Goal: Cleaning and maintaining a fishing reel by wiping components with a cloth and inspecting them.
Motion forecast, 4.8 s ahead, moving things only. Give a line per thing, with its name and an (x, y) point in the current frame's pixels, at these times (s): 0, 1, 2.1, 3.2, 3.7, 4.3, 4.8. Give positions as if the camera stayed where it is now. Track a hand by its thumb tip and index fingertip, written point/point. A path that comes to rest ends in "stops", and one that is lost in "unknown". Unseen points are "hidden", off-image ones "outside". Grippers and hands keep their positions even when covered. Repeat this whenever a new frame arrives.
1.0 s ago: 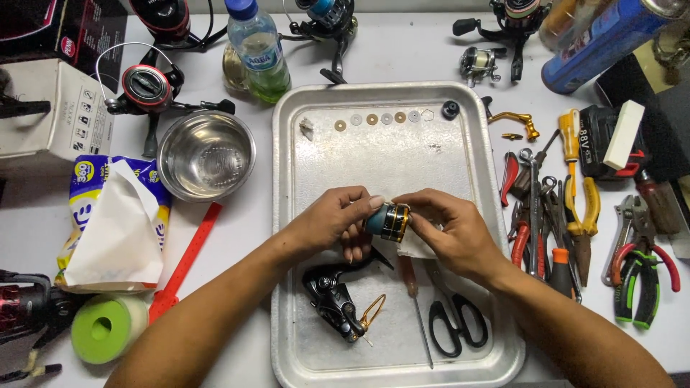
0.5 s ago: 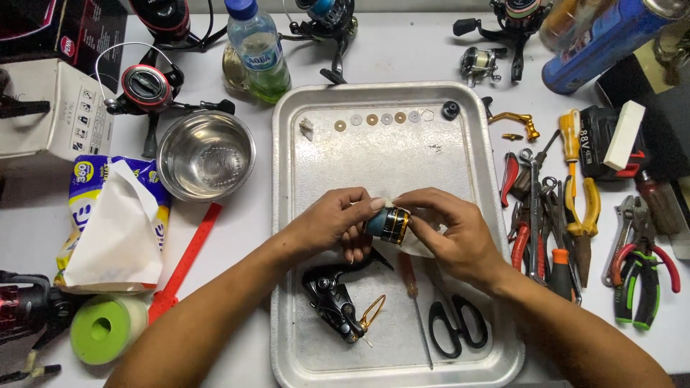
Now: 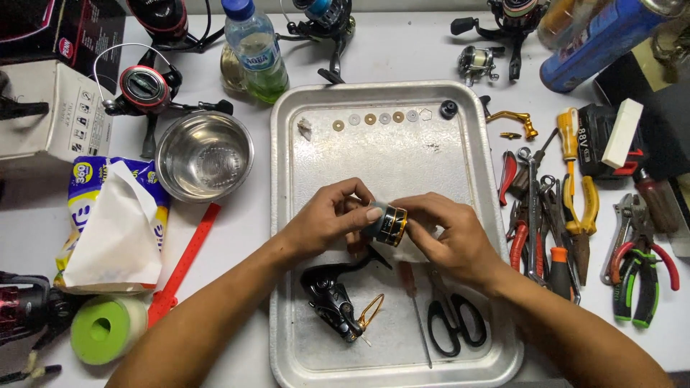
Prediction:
black and gold reel spool with blue line: (386, 223) (374, 191) (389, 227) (390, 220) (390, 219) (385, 201) (377, 204)
crumpled white wiping tissue: (412, 247) (415, 221) (417, 243) (417, 241) (419, 241) (422, 224) (384, 240)
left hand: (379, 214)/(376, 211) (343, 189)/(378, 175) (382, 219)/(383, 221) (384, 227)/(388, 201) (385, 229)/(390, 195) (373, 209)/(379, 178) (368, 199)/(377, 175)
right hand: (409, 223)/(394, 207) (416, 201)/(409, 186) (403, 215)/(406, 205) (407, 211)/(414, 212) (403, 208)/(412, 211) (410, 215)/(408, 203) (395, 240)/(382, 222)

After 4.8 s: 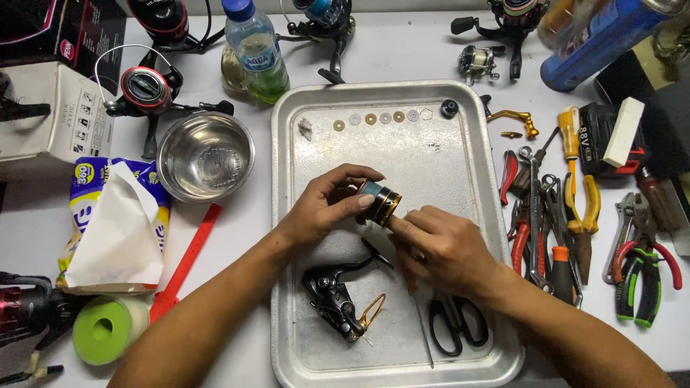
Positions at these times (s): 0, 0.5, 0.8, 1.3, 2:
right hand: (396, 239)/(384, 221) (400, 227)/(387, 206) (403, 230)/(387, 214) (405, 223)/(387, 203) (395, 247)/(378, 220)

